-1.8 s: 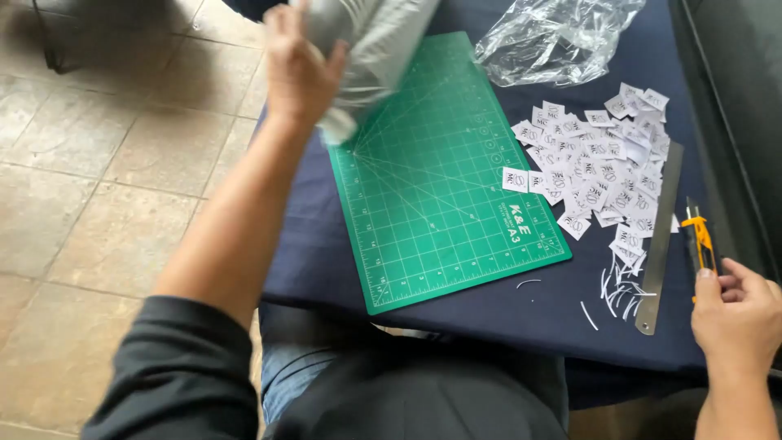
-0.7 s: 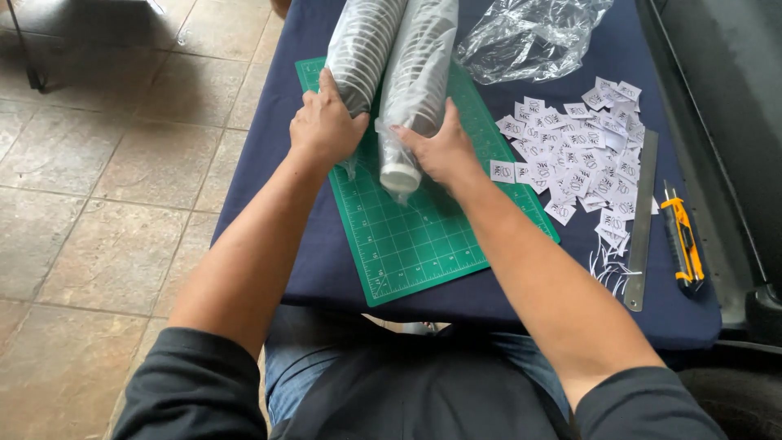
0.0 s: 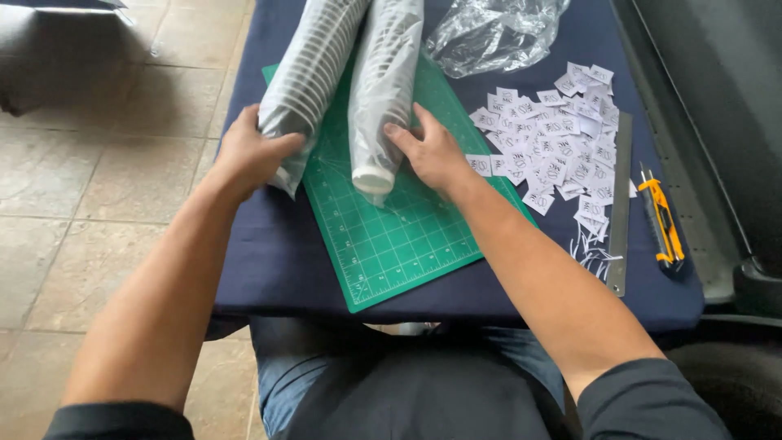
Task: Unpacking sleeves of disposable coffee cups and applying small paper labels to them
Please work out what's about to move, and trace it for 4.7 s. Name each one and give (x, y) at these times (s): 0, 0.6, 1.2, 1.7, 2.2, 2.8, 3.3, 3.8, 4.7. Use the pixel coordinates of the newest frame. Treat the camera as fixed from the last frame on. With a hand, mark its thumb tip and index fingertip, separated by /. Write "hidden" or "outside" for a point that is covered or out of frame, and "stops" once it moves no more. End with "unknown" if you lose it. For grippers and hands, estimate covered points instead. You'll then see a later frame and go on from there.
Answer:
plastic sleeve of cups: (315, 61) (513, 25) (661, 95) (421, 196) (396, 167) (388, 54) (369, 55) (369, 55) (367, 46)
plastic sleeve of cups: (386, 73) (373, 7) (398, 51) (396, 48) (378, 41) (275, 73) (257, 58) (267, 35) (235, 16)
green cutting mat: (393, 183) (393, 183) (393, 183) (393, 183) (393, 183) (393, 183) (399, 177) (390, 172) (348, 151)
left hand: (305, 140)/(267, 109) (314, 180)/(300, 103) (430, 112)/(386, 45) (429, 138)/(441, 94) (368, 127)/(335, 94) (230, 153)/(241, 146) (245, 116)/(238, 115) (254, 77)/(247, 71) (213, 64)/(218, 64)
right hand: (380, 126)/(412, 106) (613, 21)/outside (736, 136)/(751, 101) (433, 207)/(460, 169) (353, 185)/(427, 140) (369, 65)/(410, 44) (445, 97)/(453, 90) (456, 99)/(458, 91) (320, 76)/(364, 37)

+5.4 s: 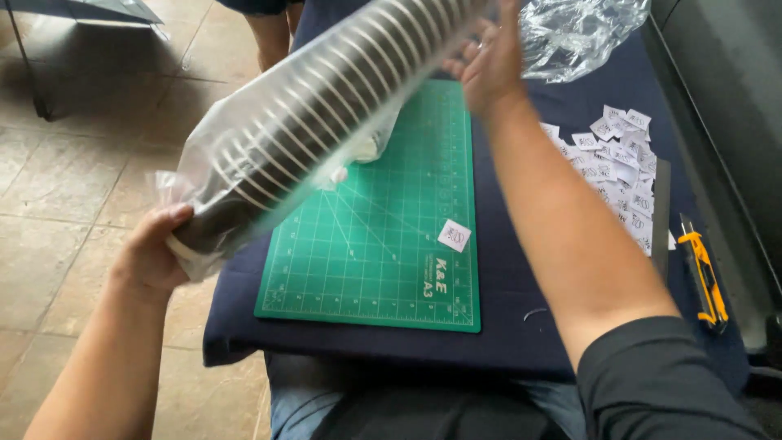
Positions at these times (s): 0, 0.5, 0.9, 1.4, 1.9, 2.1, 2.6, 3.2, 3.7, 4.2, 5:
plastic sleeve of cups: (376, 137) (376, 137) (386, 59) (385, 66) (368, 109) stops
plastic sleeve of cups: (336, 104) (536, 112) (514, 113) (481, 115) (445, 109) (447, 115) (445, 116) (438, 131) (432, 126) (451, 121) (440, 118)
left hand: (187, 211)/(227, 199) (337, 227)/(309, 154) (445, 102)/(464, 57) (376, 97)/(376, 52) (419, 144)/(423, 126) (453, 185)/(443, 140) (457, 191)/(455, 172) (450, 191)/(449, 190) (437, 188)/(428, 195) (437, 186)/(438, 187) (412, 183)/(397, 200)

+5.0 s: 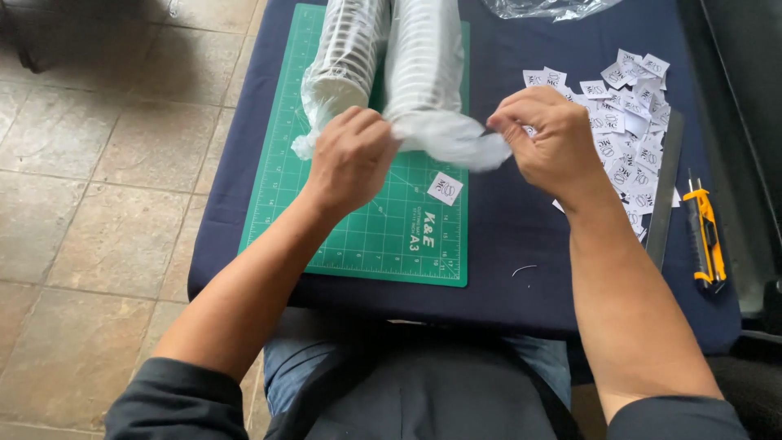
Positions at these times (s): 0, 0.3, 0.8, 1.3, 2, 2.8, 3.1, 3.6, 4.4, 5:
plastic sleeve of cups: (424, 55) (411, 60) (412, 63) (420, 36) (501, 50) (560, 77) (568, 76) (606, 85) (499, 79) (517, 67)
left hand: (394, 131)/(379, 150) (412, 166)/(432, 129) (400, 163)/(412, 162) (444, 112)/(388, 85) (469, 134)/(461, 97) (465, 98)/(443, 131) (474, 70)/(465, 91) (550, 124)/(577, 88) (319, 12)/outside (549, 86)/(497, 55)
right hand: (491, 116)/(495, 130) (433, 170)/(437, 154) (449, 173)/(451, 182) (448, 105)/(443, 97) outside/(500, 1) (625, 22)/(565, 23) (588, 65)/(542, 53) (641, 75)/(592, 53) outside/(747, 79) (603, 173)/(593, 163)

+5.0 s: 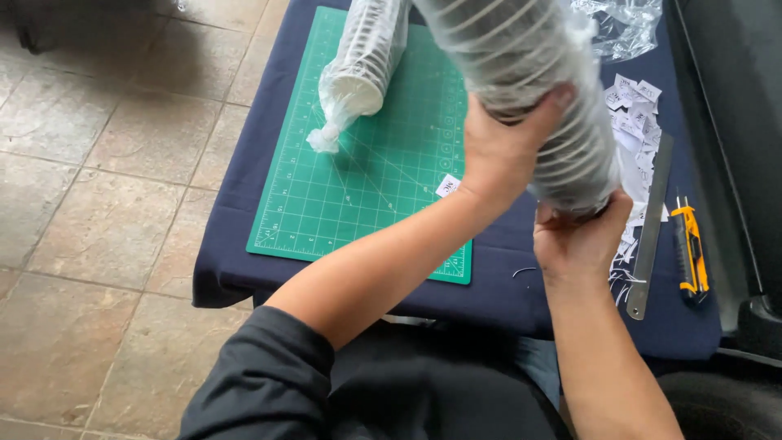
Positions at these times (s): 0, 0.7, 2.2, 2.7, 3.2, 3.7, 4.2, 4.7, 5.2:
plastic sleeve of cups: (532, 79) (545, 92) (455, 42) (453, 41) (454, 29) (458, 30) (458, 37) hidden hidden
short stack of black paper cups: hidden hidden (427, 108) (426, 105) (421, 124) (417, 132) (401, 154) (427, 113) (425, 139)
left hand: (566, 95)/(515, 66) (556, 64)/(512, 28) (437, 141)/(398, 103) (445, 132)/(404, 84) (453, 85)/(413, 66) (461, 106)/(417, 78) (440, 134)/(415, 143) (449, 63)/(444, 62) (433, 124)/(401, 59)
right hand: (602, 183)/(593, 173) (621, 188)/(608, 174) (470, 14)/(510, 14) (418, 63)/(482, 46) (432, 50)/(437, 77) (434, 45)/(449, 67) (444, 25)/(458, 60) (457, 63)/(449, 55) (436, 117)/(472, 57)

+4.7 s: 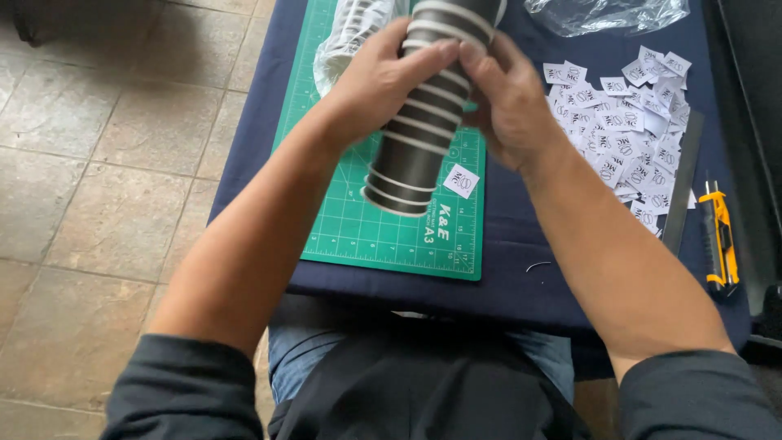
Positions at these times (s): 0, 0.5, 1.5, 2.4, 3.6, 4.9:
short stack of black paper cups: (430, 104) (430, 132) (449, 63) (429, 72) (452, 111) (451, 119)
small white paper label: (461, 181) (461, 181) (461, 181) (471, 174) (529, 181) hidden
left hand: (453, 49)/(448, 47) (437, 116)/(401, 45) (434, 136)/(388, 50) (443, 105)/(382, 25) (477, 159)/(421, 76) (457, 167)/(434, 93)
right hand: (462, 47)/(454, 37) (441, 107)/(480, 38) (433, 79)/outside (470, 187)/(489, 181) (503, 130)/(535, 46) (419, 133)/(458, 59)

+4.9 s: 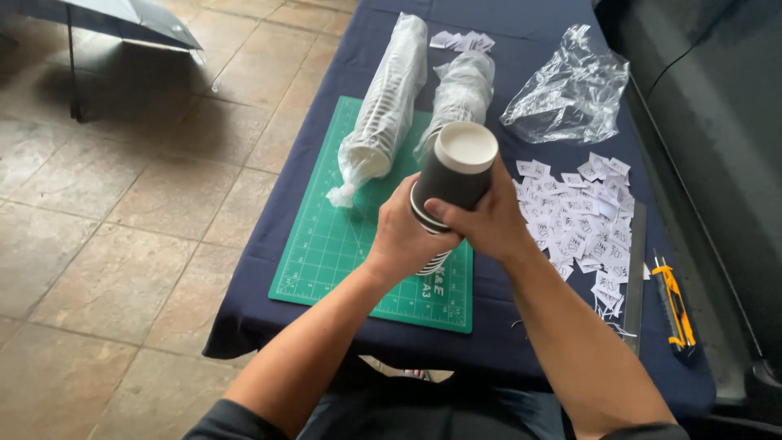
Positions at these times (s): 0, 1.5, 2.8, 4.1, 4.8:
short stack of black paper cups: (447, 196) (431, 183) stops
single black paper cup: (457, 165) (423, 271) (387, 250) stops
small white paper label: hidden (497, 238) (510, 234) (468, 283) (465, 279)
left hand: (452, 231)/(435, 176) (428, 306)/(404, 246) (398, 281)/(353, 223) unknown
right hand: (425, 203)/(453, 155) (491, 244)/(495, 227) (502, 241)/(516, 216) (472, 283)/(457, 287) (470, 279)/(456, 279)

